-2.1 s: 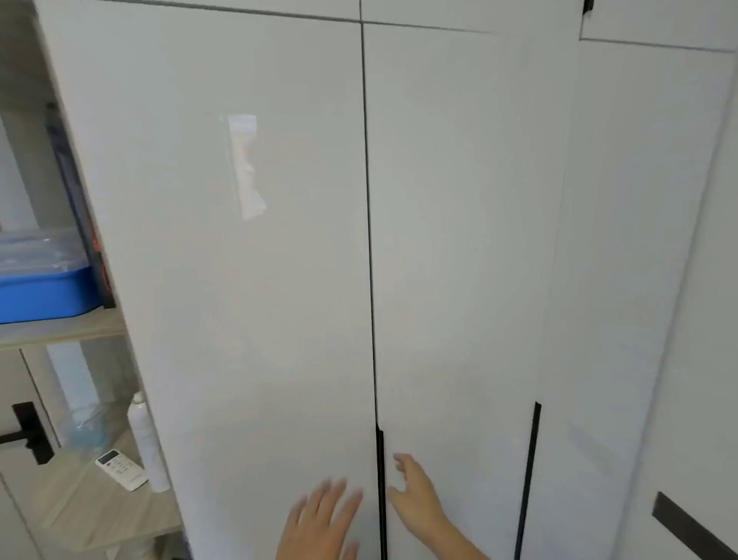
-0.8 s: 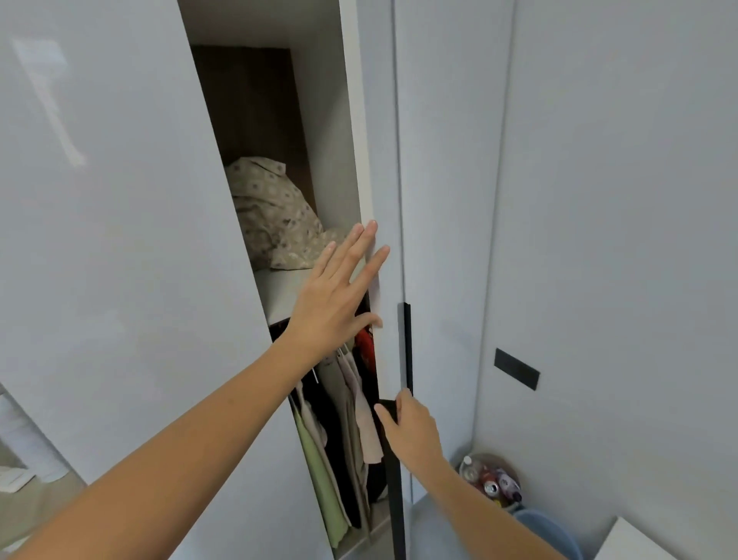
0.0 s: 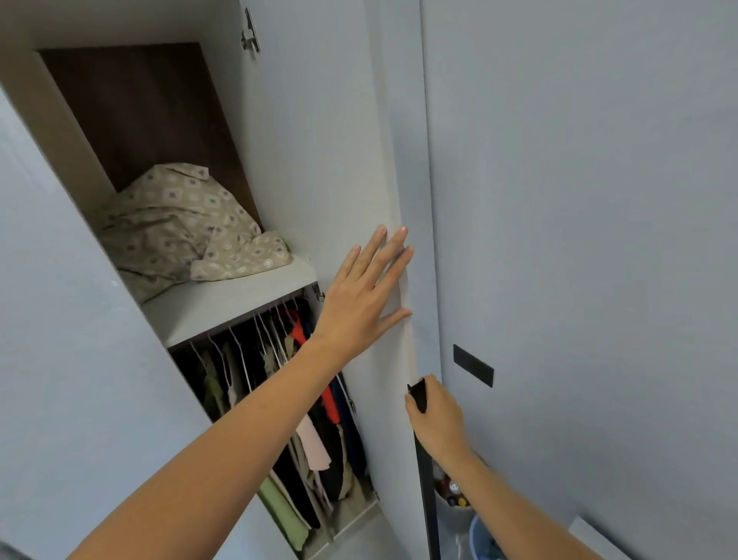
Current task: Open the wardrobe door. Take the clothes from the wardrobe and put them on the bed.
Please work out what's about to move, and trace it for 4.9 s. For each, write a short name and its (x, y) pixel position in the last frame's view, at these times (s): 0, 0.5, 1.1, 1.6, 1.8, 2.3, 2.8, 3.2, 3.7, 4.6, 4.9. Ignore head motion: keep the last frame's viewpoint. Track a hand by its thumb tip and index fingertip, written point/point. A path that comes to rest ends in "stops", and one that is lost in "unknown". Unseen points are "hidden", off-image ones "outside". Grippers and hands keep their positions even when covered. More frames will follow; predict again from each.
white wardrobe door with black handle: (363, 260) (346, 268) stops
plain glossy white wardrobe door: (75, 369) (75, 369) (75, 369) (75, 369) outside outside outside outside outside outside outside
left hand: (407, 307)/(400, 244) (328, 314)/(331, 266) (147, 303)/(145, 267) (141, 304)/(120, 279) (140, 304)/(116, 281) (95, 359)/(64, 345) outside outside outside (91, 529)/(77, 500) (141, 501)/(129, 485)
right hand: (407, 394)/(415, 396) (347, 406)/(351, 383) (194, 393)/(204, 368) (151, 365)/(164, 364) (152, 368)/(169, 368) (126, 441)/(149, 439) outside/(47, 530) outside outside (189, 463)/(192, 452) (209, 437)/(211, 426)

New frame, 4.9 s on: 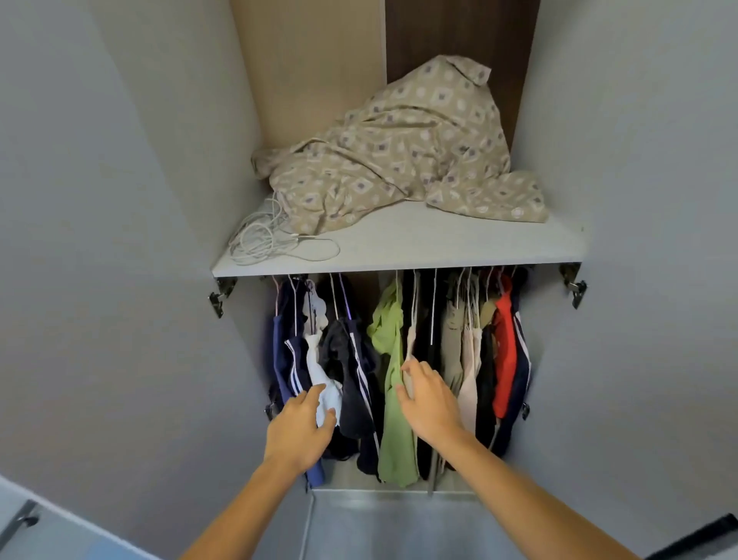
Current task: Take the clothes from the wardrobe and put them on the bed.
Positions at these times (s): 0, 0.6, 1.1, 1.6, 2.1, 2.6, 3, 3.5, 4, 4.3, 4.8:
navy white-striped garment on purple hanger: (366, 398) (366, 398) (363, 381) (371, 374) (365, 382) (358, 392) (341, 400) (329, 530) outside outside hidden
light green shirt on hanger: (394, 393) (394, 393) (381, 361) (393, 362) (397, 368) (385, 369) (376, 388) (374, 503) outside outside hidden
left hand: (331, 406)/(324, 382) (362, 347)/(355, 335) (365, 338)/(353, 334) (367, 342)/(362, 341) (360, 324)/(357, 336) (356, 333)/(355, 336) (336, 357)/(329, 379) (309, 490)/(299, 527) outside outside unknown
right hand: (399, 381)/(402, 369) (388, 344)/(392, 331) (387, 343)/(396, 333) (406, 344)/(405, 339) (402, 322)/(403, 331) (392, 322)/(397, 335) (384, 350)/(395, 364) (356, 454)/(377, 472) outside outside unknown

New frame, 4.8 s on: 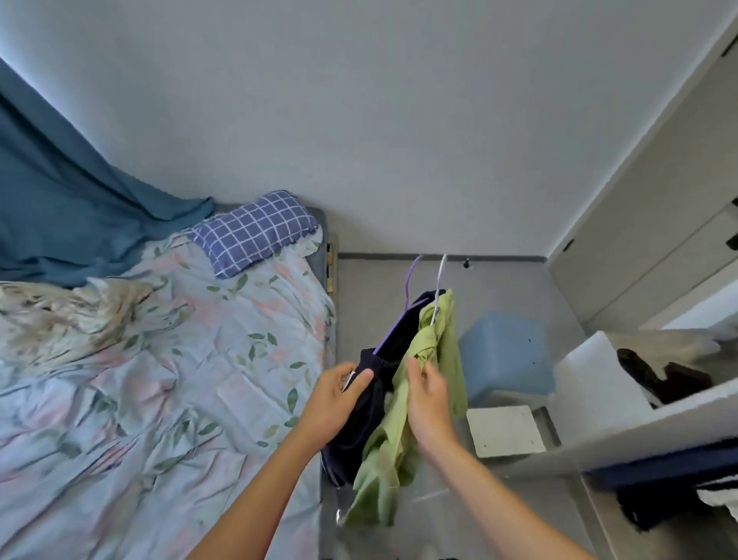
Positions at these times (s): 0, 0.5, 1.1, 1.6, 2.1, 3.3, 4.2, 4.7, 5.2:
navy white-striped garment on purple hanger: (360, 416) (304, 382) (228, 408) (225, 439) (214, 473) (360, 367) stops
light green shirt on hanger: (404, 416) (337, 357) (277, 331) (265, 353) (262, 373) (286, 378) stops
left hand: (370, 365)/(352, 390) (298, 317)/(290, 341) (176, 344)/(172, 369) (143, 381)/(145, 395) (133, 443)/(133, 449) (167, 405)/(145, 402) (626, 388)/(609, 363) outside outside
right hand: (410, 356)/(405, 379) (335, 305)/(329, 301) (228, 305)/(223, 311) (195, 354)/(186, 350) (175, 398)/(173, 394) (227, 355)/(217, 339) (653, 412)/(653, 388) outside outside

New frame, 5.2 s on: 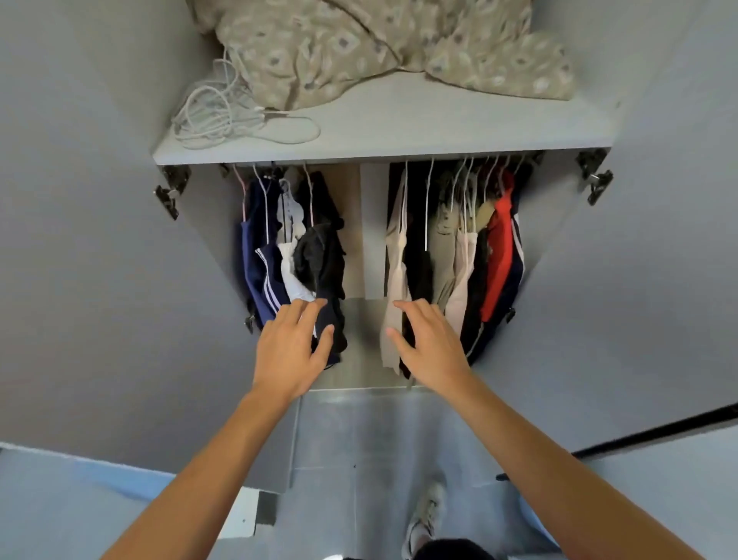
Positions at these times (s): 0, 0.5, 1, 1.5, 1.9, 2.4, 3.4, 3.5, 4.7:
black top on peach hanger: (323, 277) (323, 277) (328, 280) (337, 287) (346, 287) (352, 277) outside outside hidden
pale pink long-sleeve top on hanger: (395, 283) (395, 283) (390, 277) (394, 281) (391, 281) (395, 284) (345, 531) outside outside
left hand: (327, 327)/(320, 304) (335, 267)/(327, 253) (327, 243)/(312, 222) (325, 233)/(332, 229) (337, 208)/(344, 221) (360, 207)/(358, 226) (246, 517)/(255, 543) outside unknown
right hand: (391, 327)/(398, 302) (396, 261)/(401, 241) (394, 241)/(407, 225) (403, 226)/(405, 238) (392, 209)/(394, 228) (401, 218)/(404, 234) (286, 494)/(314, 512) (260, 535)/outside outside

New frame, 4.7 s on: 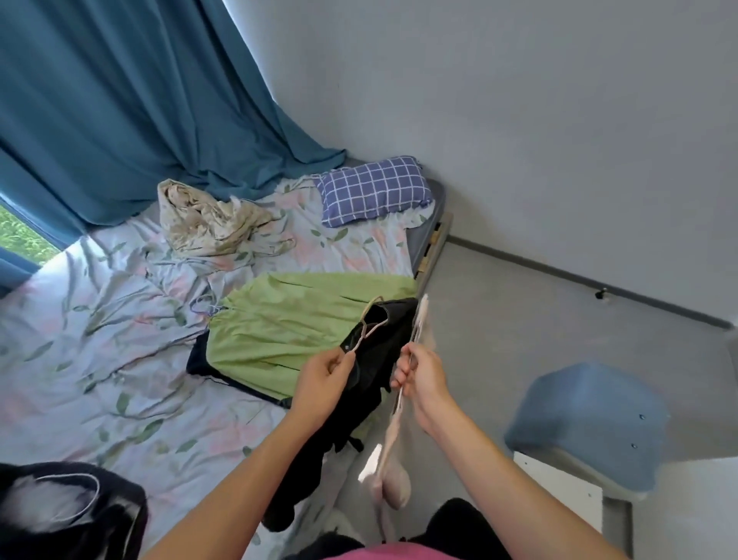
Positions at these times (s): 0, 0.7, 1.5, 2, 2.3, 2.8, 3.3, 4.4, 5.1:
black top on peach hanger: (340, 404) (406, 228) (257, 321) (242, 347) stops
pale pink long-sleeve top on hanger: (395, 427) (419, 289) (328, 317) (308, 324) (304, 316) (310, 302) stops
left hand: (351, 353)/(334, 375) (375, 248)/(373, 255) (244, 318)/(241, 318) (228, 340)/(221, 337) (227, 342)/(215, 338) (287, 265)/(278, 260) (449, 325)/(451, 304) outside unknown
right hand: (407, 352)/(405, 356) (414, 235)/(412, 236) (291, 292)/(288, 295) (240, 301)/(239, 302) (246, 299)/(241, 292) (319, 248)/(315, 232) (492, 345)/(517, 325) unknown

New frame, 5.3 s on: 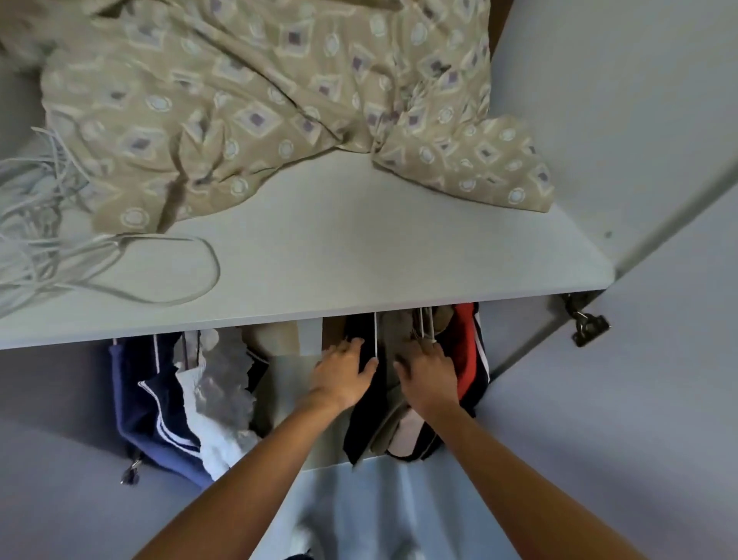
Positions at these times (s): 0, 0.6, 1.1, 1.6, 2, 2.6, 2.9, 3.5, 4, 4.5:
black garment on white hanger: (367, 393) (353, 394) (331, 411) (324, 429) (312, 499) outside outside hidden hidden hidden
khaki garment on hanger: (395, 369) (392, 382) (382, 419) (367, 415) (363, 481) outside outside hidden hidden hidden
left hand: (375, 357)/(363, 339) (352, 356)/(360, 354) (343, 332)/(340, 356) (321, 368)/(316, 397) (301, 476)/(298, 517) outside outside unknown
right hand: (399, 366)/(407, 353) (411, 379)/(420, 356) (393, 340)/(388, 345) (381, 374)/(380, 390) (379, 468)/(387, 497) outside outside unknown

